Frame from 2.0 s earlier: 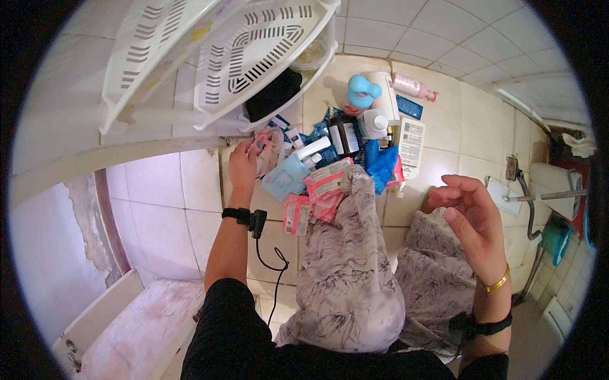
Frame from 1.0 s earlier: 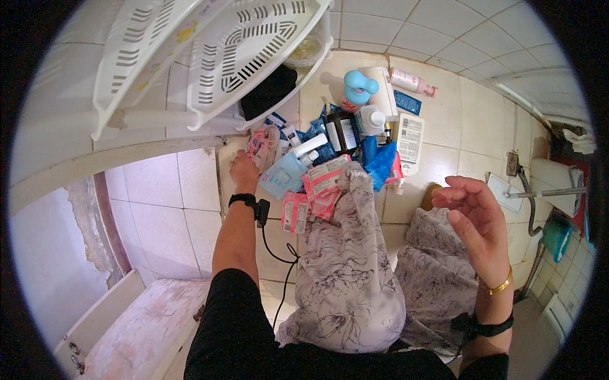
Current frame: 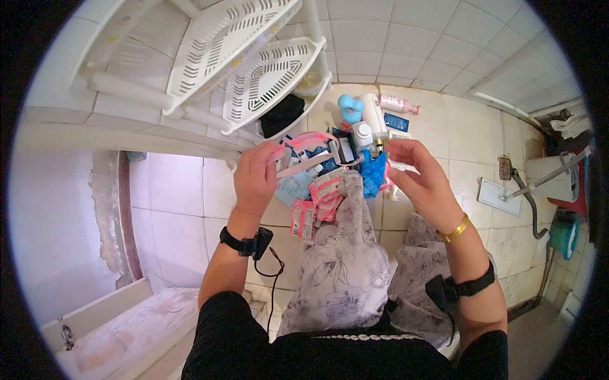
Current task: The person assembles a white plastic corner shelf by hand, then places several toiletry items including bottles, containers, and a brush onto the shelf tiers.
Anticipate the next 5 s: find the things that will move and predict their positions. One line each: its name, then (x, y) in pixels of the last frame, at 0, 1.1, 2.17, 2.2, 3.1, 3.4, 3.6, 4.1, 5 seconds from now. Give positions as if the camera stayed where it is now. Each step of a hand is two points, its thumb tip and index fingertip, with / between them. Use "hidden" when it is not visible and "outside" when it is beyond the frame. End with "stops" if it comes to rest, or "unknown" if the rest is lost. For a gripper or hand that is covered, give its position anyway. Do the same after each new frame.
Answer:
pink swimming goggles: (290, 152) (522, 240) (454, 234) (455, 232) (346, 158) (341, 150) (328, 140) (296, 123) (289, 91)
left hand: (267, 168)/(270, 152) (386, 197)/(390, 152) (391, 168)/(392, 156) (392, 167)/(393, 155) (356, 180)/(361, 154) (353, 182)/(358, 153) (352, 171)/(347, 133) (319, 153)/(317, 145) (288, 97)/(283, 94)
right hand: (386, 183)/(388, 155) (478, 161)/(468, 142) (416, 176)/(395, 160) (414, 175)/(393, 159) (373, 148)/(370, 131) (367, 149)/(372, 138) (361, 153)/(363, 151) (347, 155)/(347, 138) (366, 127)/(365, 115)

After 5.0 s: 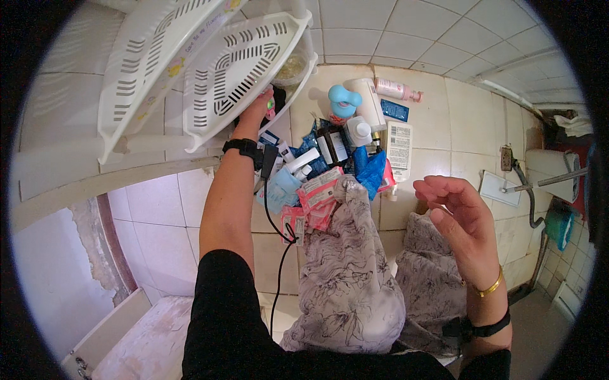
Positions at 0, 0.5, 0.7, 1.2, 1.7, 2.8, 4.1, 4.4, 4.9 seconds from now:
light blue plastic packet: (281, 190) (281, 190) (281, 190) (281, 190) (281, 190) (280, 191) (369, 182) (206, 86) (223, 57)
left hand: (268, 99)/(261, 93) (277, 105)/(267, 96) (274, 113)/(270, 94) (262, 116)/(265, 97) (256, 128)/(263, 112) (260, 198)/(258, 191) (356, 304)/(327, 258) (188, 142)/(163, 126) (194, 84)/(164, 75)

